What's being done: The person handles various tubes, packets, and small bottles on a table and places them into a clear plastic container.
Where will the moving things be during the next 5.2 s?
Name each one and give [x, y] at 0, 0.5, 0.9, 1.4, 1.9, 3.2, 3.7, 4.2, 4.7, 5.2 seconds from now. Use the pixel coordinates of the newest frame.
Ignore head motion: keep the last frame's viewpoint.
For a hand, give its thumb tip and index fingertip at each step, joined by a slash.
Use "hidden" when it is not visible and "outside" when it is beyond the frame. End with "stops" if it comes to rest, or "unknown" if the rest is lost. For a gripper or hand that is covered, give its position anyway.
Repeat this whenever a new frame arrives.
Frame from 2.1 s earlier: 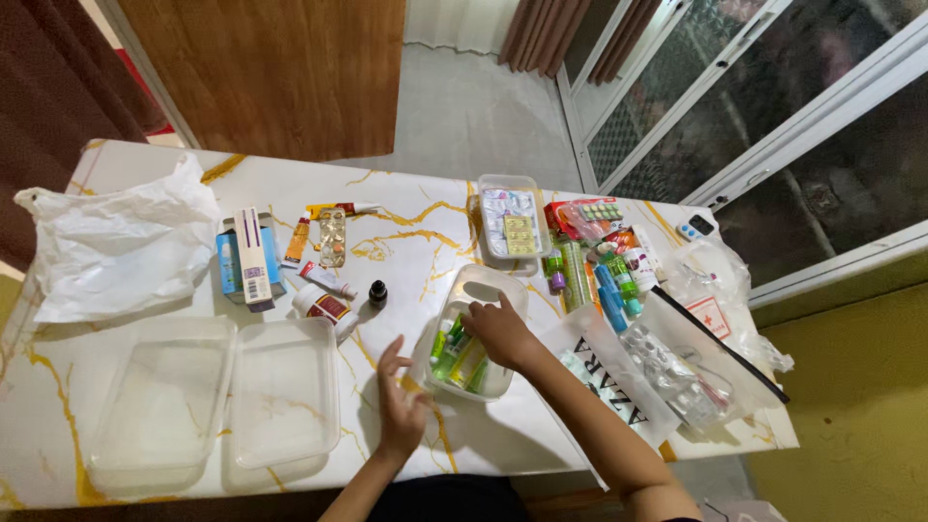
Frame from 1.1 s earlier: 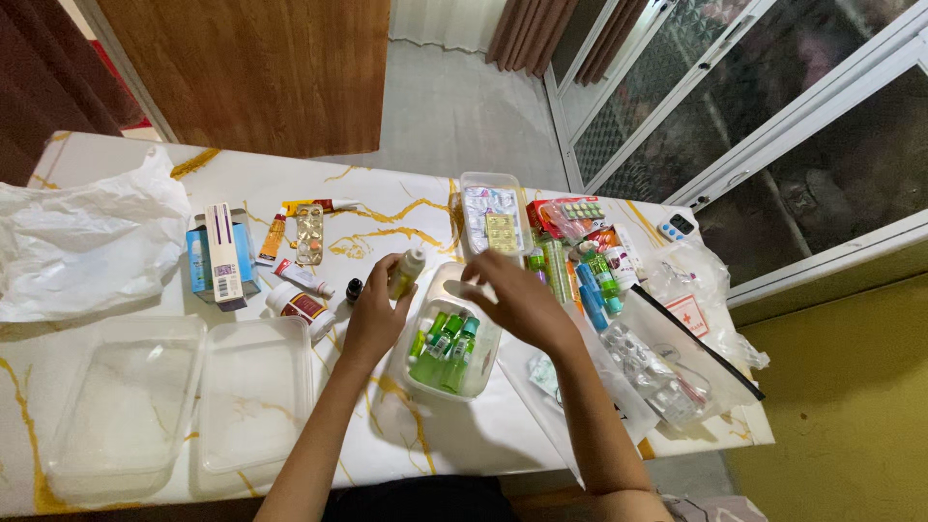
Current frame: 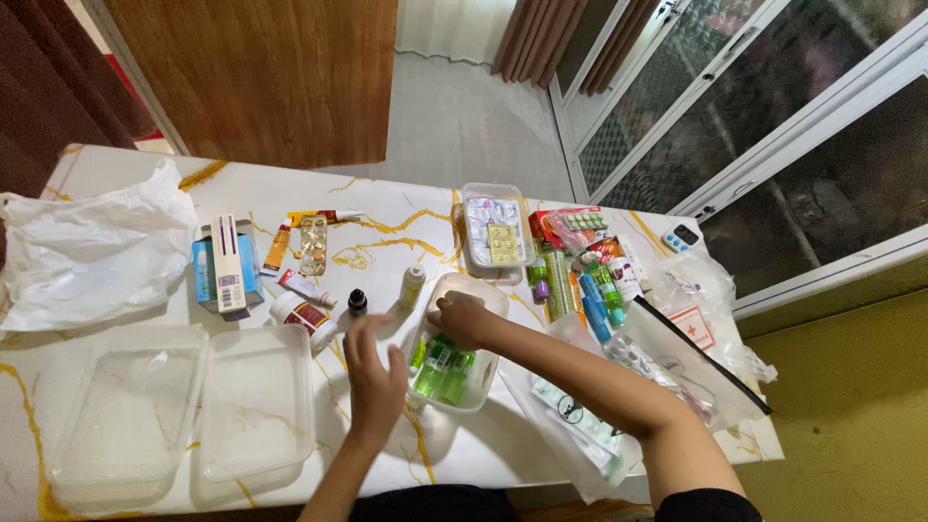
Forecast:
clear plastic container with handle slots: [454, 345] [454, 345] [454, 345] [454, 345] [454, 345] [454, 345] [457, 361] [471, 370] [452, 370] [452, 370]
green oil bottle with teal cap: [455, 377] [455, 377] [455, 377] [455, 377] [455, 377] [444, 370] [447, 393] [458, 399] [462, 376] [443, 294]
green oil bottle with green cap: [432, 368] [450, 346] [459, 334] [467, 323] [471, 318] [425, 378] [425, 396] [437, 367] [458, 321] [382, 303]
left hand: [396, 348]/[388, 319] [448, 351]/[446, 351] [449, 345]/[434, 330] [456, 345]/[446, 325] [470, 376]/[468, 310] [440, 348]/[443, 323] [452, 349]/[450, 344] [456, 365]/[451, 359] [464, 342]/[469, 337] [374, 301]/[393, 273]
right hand: [452, 335]/[436, 317] [452, 341]/[437, 316] [452, 333]/[450, 326] [486, 316]/[472, 305] [581, 481]/[579, 470] [472, 352]/[465, 344] [475, 363]/[469, 361] [485, 367]/[488, 363] [481, 365]/[472, 348] [461, 287]/[459, 263]

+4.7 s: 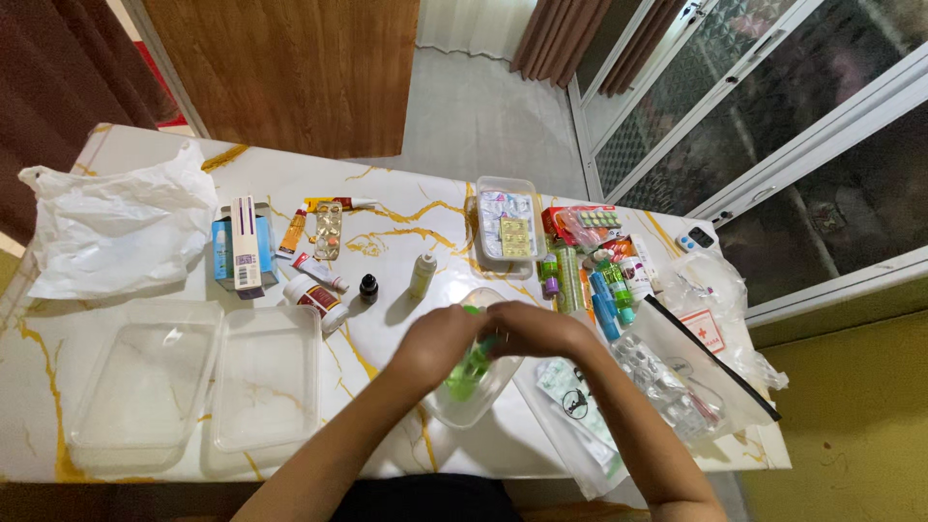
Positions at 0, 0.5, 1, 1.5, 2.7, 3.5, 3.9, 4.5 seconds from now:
green oil bottle with teal cap: [471, 368] [455, 285] [410, 317] [419, 303] stops
green oil bottle with green cap: [468, 315] [395, 293] [396, 292] [397, 293] [401, 306] stops
slim green and white tube: hidden [445, 361] [445, 361] [459, 365] [470, 317] [450, 285] [443, 299] [443, 299]
left hand: [473, 336]/[479, 332] [387, 292]/[407, 265] [394, 304]/[406, 286] [392, 311]/[415, 290] [374, 323]/[402, 265] [381, 322]/[380, 318] [376, 325]/[371, 324] [426, 358]/[420, 333]
right hand: [489, 360]/[481, 343] [473, 280]/[472, 256] [424, 307]/[418, 294] [457, 350]/[459, 349] [468, 337]/[464, 317] [454, 301]/[449, 287] [456, 278]/[456, 267] [433, 393]/[434, 390]

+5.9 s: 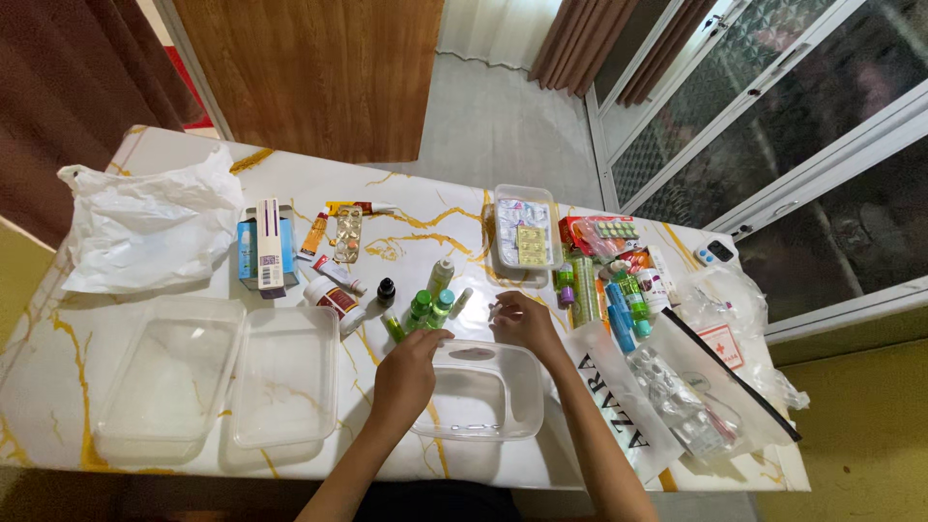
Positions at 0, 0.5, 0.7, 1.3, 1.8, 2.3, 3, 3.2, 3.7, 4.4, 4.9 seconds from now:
clear plastic container with handle slots: [476, 390] [480, 387] [480, 385] [478, 382] [479, 374] stops
slim pale yellow spray bottle: [439, 277] [439, 277] [441, 274] [457, 252] [513, 345] [501, 347] [502, 350] [511, 347] stops
large pale yellow spray bottle: [584, 287] [584, 287] [584, 287] [584, 287] [584, 287] [584, 287] [584, 287] [584, 287] [583, 280] [614, 275] [628, 270]
left hand: [433, 348]/[448, 335] [434, 350]/[453, 336] [433, 349]/[452, 334] [432, 345]/[450, 332] [420, 347]/[441, 323] [431, 338]/[443, 315] [436, 338]/[446, 316] [436, 338]/[446, 316] [437, 344]/[453, 320] stops
right hand: [498, 321]/[500, 302] [446, 281]/[444, 246] [437, 280]/[429, 256] [471, 253]/[471, 229] [521, 348]/[527, 322] [504, 344]/[513, 320] [499, 348]/[510, 323] [520, 339]/[533, 316] [568, 313]/[600, 293] [615, 277]/[644, 265] [635, 267]/[662, 249]

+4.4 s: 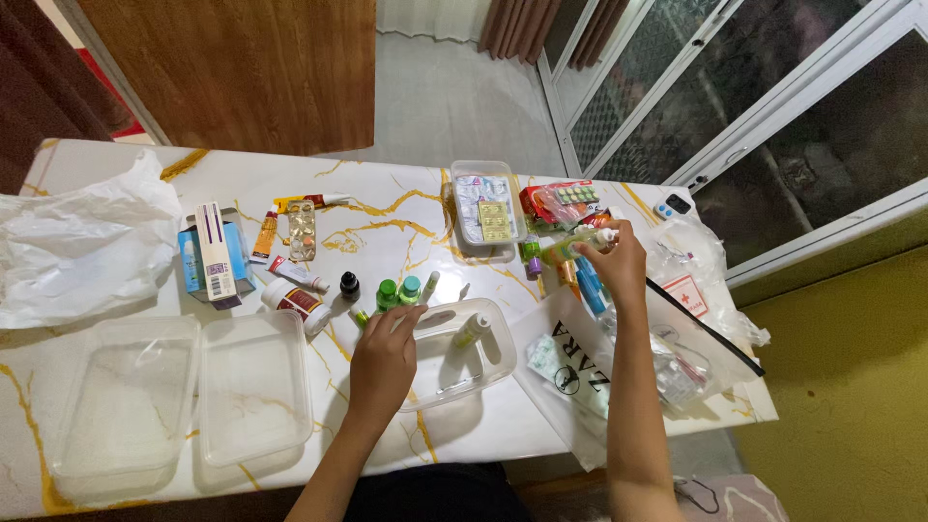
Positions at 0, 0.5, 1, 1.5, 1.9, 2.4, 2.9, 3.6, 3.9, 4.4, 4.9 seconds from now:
large pale yellow spray bottle: [576, 245] [586, 238] [467, 316] [448, 325] [451, 326] stops
right hand: [577, 246]/[604, 231] [593, 234]/[617, 213] [474, 329]/[483, 277] [447, 335]/[451, 301] [451, 340]/[456, 303] [451, 344]/[450, 303] [449, 349]/[446, 300] [449, 360]/[446, 301] [543, 275]/[546, 249] [602, 268]/[603, 271] [604, 259]/[605, 259]

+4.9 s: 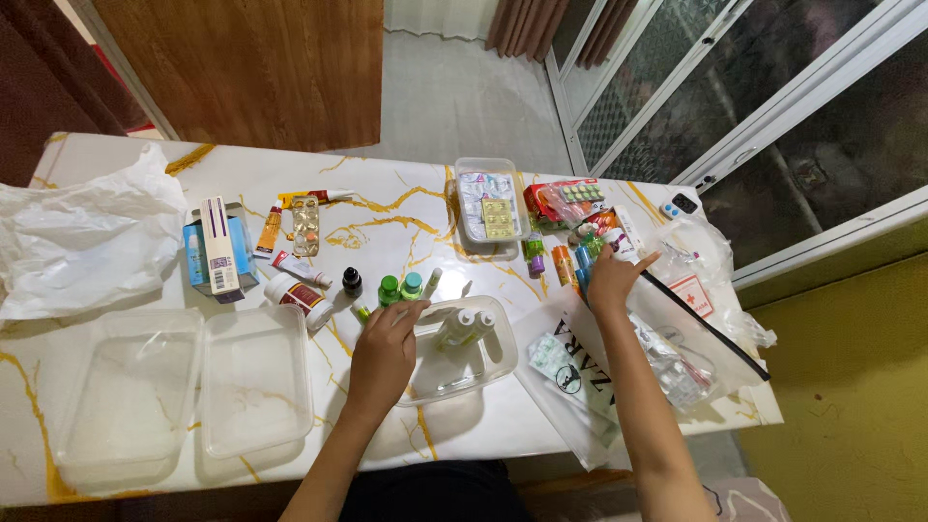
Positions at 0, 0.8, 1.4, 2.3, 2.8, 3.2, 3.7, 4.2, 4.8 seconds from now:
green oil bottle with teal cap: [410, 286] [410, 286] [410, 286] [410, 286] [410, 286] [407, 285] [443, 260] [461, 359] [454, 352]
green oil bottle with teal cap: [594, 248] [594, 251] [489, 351] [474, 353] stops
left hand: [407, 329]/[426, 302] [411, 326]/[428, 301] [407, 328]/[427, 301] [407, 330]/[427, 302] [386, 316]/[379, 295] [390, 314]/[375, 291] [389, 316]/[380, 297] stops
right hand: [608, 258]/[609, 259] [612, 254]/[616, 235] [502, 353]/[507, 328] [480, 357]/[487, 337] [429, 284]/[427, 269] [412, 294]/[410, 274] [467, 238]/[466, 218] [470, 358]/[471, 338] [462, 365]/[459, 340]

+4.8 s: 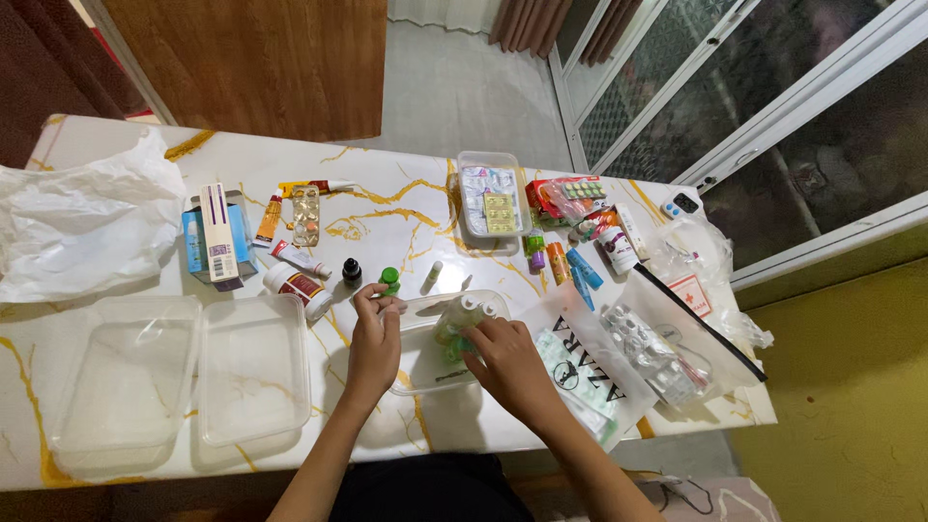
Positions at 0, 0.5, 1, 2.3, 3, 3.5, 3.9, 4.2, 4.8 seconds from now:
green oil bottle with green cap: [389, 280] [389, 280] [389, 280] [381, 263] [434, 317] [430, 316] stops
left hand: [391, 306]/[383, 290] [394, 307]/[385, 290] [398, 304]/[380, 290] [375, 259]/[389, 237] [432, 310]/[432, 298] [426, 320]/[431, 302] [428, 322]/[428, 301] [429, 322]/[425, 304] [444, 328]/[426, 285]
right hand: [465, 358]/[463, 333] [467, 355]/[468, 333] [478, 344]/[484, 332] [490, 296]/[476, 282] [490, 295]/[478, 281] [491, 296]/[478, 282] [491, 297]/[479, 282] [490, 297]/[478, 283] [510, 288]/[505, 274]

